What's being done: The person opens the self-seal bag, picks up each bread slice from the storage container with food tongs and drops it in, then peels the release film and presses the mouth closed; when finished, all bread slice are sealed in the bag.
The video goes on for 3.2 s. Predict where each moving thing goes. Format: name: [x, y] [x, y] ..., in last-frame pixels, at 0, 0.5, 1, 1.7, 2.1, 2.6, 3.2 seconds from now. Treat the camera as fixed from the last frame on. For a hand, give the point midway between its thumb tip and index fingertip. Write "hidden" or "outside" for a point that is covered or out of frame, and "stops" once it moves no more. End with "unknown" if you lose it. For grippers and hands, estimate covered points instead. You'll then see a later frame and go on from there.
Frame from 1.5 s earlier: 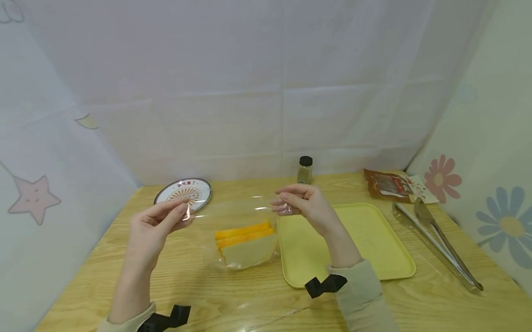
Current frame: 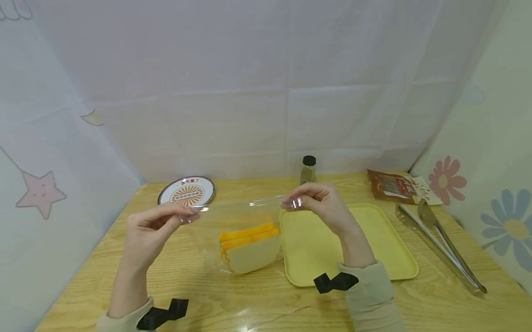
left hand: [180, 216] [181, 217] [182, 213] [192, 197] [194, 204] stops
right hand: [285, 198] [283, 201] [281, 198] [276, 190] [274, 194] [277, 196] [254, 193]

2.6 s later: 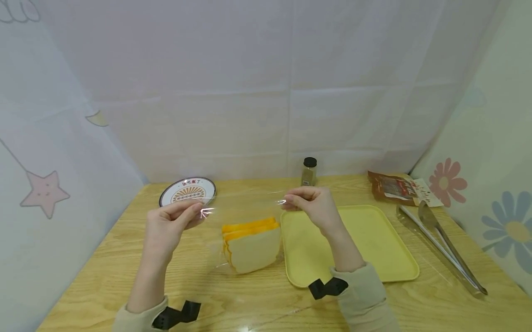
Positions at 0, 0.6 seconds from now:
right hand: [279, 197] [256, 194]

